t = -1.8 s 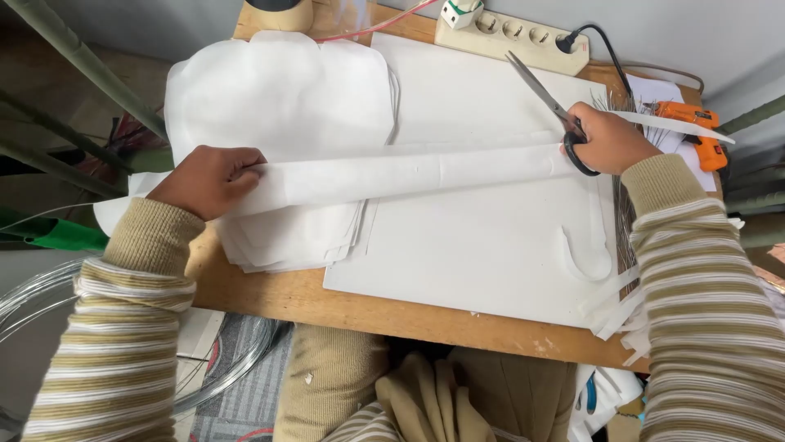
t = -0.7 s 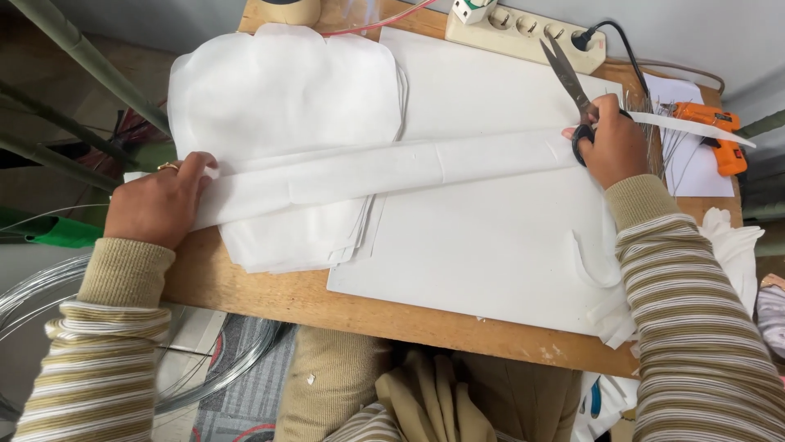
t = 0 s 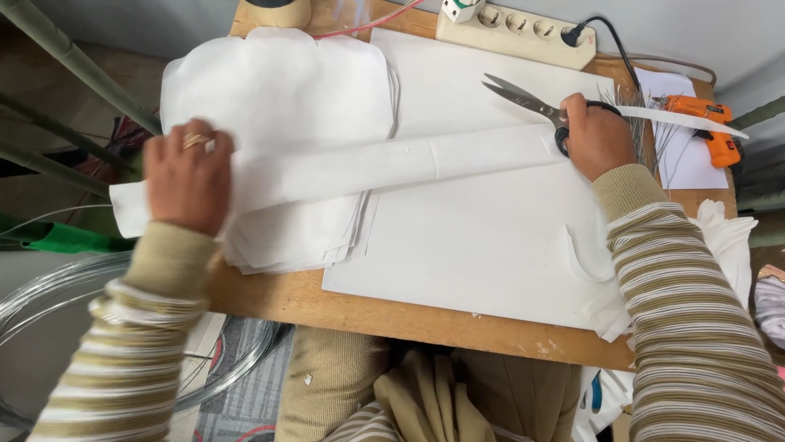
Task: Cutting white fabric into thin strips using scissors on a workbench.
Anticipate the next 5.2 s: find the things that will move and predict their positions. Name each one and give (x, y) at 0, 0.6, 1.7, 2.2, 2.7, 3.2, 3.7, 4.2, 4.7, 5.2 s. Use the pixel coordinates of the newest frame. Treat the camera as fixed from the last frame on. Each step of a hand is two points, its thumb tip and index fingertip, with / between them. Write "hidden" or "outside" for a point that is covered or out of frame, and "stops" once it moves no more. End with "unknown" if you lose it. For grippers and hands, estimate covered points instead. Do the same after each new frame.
black-handled scissors: (554, 115) (554, 111) (741, 300) (671, 360) outside outside (587, 296) (620, 287) (633, 320) (581, 391)
long folded white fabric: (356, 169) (333, 174) (377, 258) (350, 283) (399, 307) outside (391, 379) (437, 358) (444, 357) (465, 360)
left hand: (208, 153)/(222, 145) (533, 136)/(518, 120) (548, 304)/(533, 283) (562, 360)/(503, 335) (529, 367)/(497, 319) outside/(178, 428) (420, 354)/(400, 290) (517, 297)/(502, 292) (503, 283)/(499, 294) (518, 296)/(510, 310)
right hand: (572, 136)/(570, 112) (573, 136)/(573, 110) (671, 344)/(684, 305) (571, 348)/(627, 360) (718, 379)/outside (684, 357)/(761, 387) (521, 306)/(567, 310) (546, 308)/(592, 304) (596, 363)/(595, 341) outside/(571, 421)

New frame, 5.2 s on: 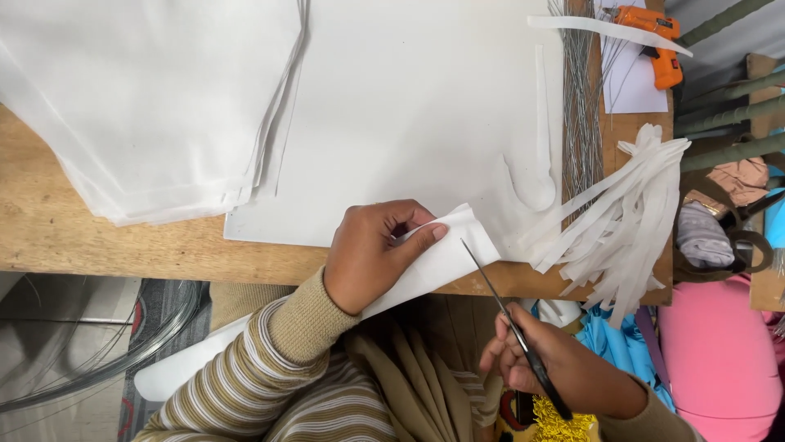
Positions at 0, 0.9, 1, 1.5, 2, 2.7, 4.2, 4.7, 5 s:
black-handled scissors: (509, 319) (515, 304) (516, 306) (514, 306) (514, 308) (511, 303) (507, 315) (505, 308) (505, 306)
right hand: (496, 372)/(499, 348) (509, 357)/(512, 336) (514, 359)/(510, 336) (501, 339)/(512, 339) (501, 352)/(517, 340) (508, 351)/(520, 341) (502, 359)/(503, 343) (499, 352)/(503, 339) (492, 347)/(510, 339)

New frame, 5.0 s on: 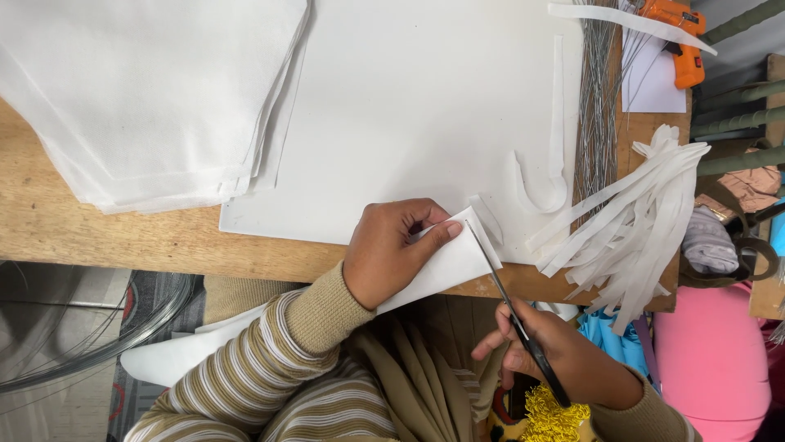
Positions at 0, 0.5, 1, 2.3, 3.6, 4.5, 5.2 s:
black-handled scissors: (510, 309) (510, 305) (508, 302) (555, 245) (515, 321) (515, 317) (512, 311)
long folded white fabric: (391, 302) (391, 301) (392, 305) (400, 316) (388, 312) stops
left hand: (458, 222)/(448, 240) (457, 221)/(447, 238) (464, 230)/(454, 245) (475, 240)/(477, 234) (452, 243)/(444, 249) (450, 241)/(443, 249) (456, 247)/(445, 257)
right hand: (496, 351)/(514, 343) (495, 345)/(521, 342) (496, 345)/(512, 335) (485, 277)/(528, 265) (504, 367)/(503, 350) (497, 359)/(518, 350) (498, 355)/(515, 346)

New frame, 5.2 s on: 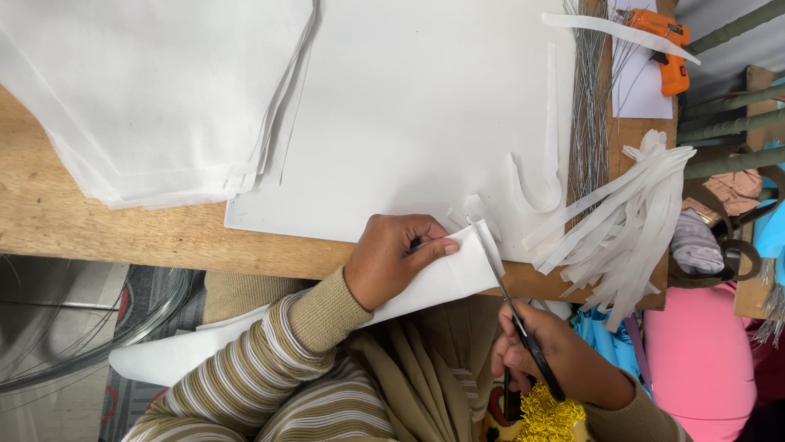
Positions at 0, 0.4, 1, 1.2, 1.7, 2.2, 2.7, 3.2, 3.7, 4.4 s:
black-handled scissors: (510, 307) (509, 302) (590, 286) (603, 264) (484, 199) (562, 81) (515, 220) (538, 226) (531, 321) (508, 305)
long folded white fabric: (390, 308) (389, 308) (350, 296) (337, 289) (334, 294) (334, 297) (372, 307) (369, 309) (375, 304) (375, 305)
bunch of short white fabric strips: (475, 210) (475, 210) (475, 210) (475, 210) (503, 215) (533, 115) (544, 134) stops
left hand: (457, 244)/(446, 254) (457, 243)/(447, 253) (412, 219)/(408, 225) (390, 195)/(388, 212) (397, 203)/(391, 210) (403, 206)/(394, 211) (438, 230)/(430, 230) (438, 241)/(430, 241) (437, 235)/(429, 245) (437, 235)/(428, 247)
right hand: (498, 349)/(513, 341) (494, 342)/(516, 339) (569, 328)/(565, 307) (542, 272)/(588, 270) (496, 231)/(508, 205) (542, 115)/(574, 92) (451, 255)/(491, 242) (476, 250)/(514, 245) (521, 363)/(522, 354) (496, 350)/(506, 336)

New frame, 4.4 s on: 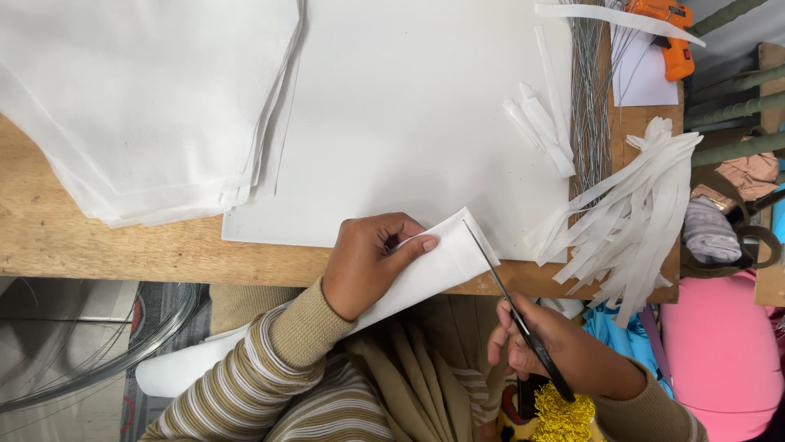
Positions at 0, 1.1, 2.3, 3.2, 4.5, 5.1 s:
right hand: (499, 351)/(510, 337) (502, 349)/(522, 342) (491, 333)/(510, 333) (496, 352)/(498, 343) (491, 352)/(507, 341) (482, 331)/(502, 333)

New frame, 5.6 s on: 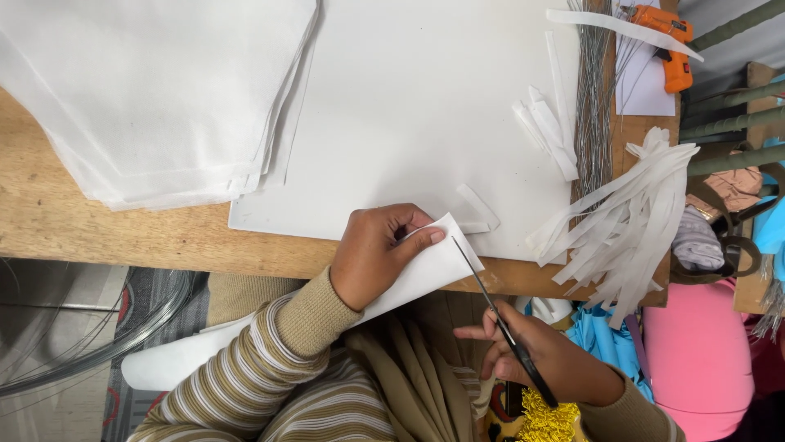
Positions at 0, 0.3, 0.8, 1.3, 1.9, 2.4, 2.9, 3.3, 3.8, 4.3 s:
black-handled scissors: (495, 313) (492, 307) (490, 306) (487, 304) (524, 258) (542, 236) (488, 322) (484, 311) stops
long folded white fabric: (377, 304) (374, 305) (375, 302) (375, 306) (376, 307) (362, 317) stops
left hand: (443, 230)/(433, 241) (442, 230)/(434, 241) (440, 228)/(432, 239) (446, 234)/(439, 241) (449, 237)/(444, 244) (433, 257)/(423, 252) (424, 244)/(412, 254) stops
right hand: (488, 364)/(494, 345) (482, 347)/(492, 341) (476, 346)/(500, 340) (474, 343)/(491, 333) (487, 308)/(487, 292) (465, 270)/(504, 261) (470, 368)/(471, 339) (475, 359)/(472, 336) (473, 352)/(488, 339) (472, 349)/(495, 343)

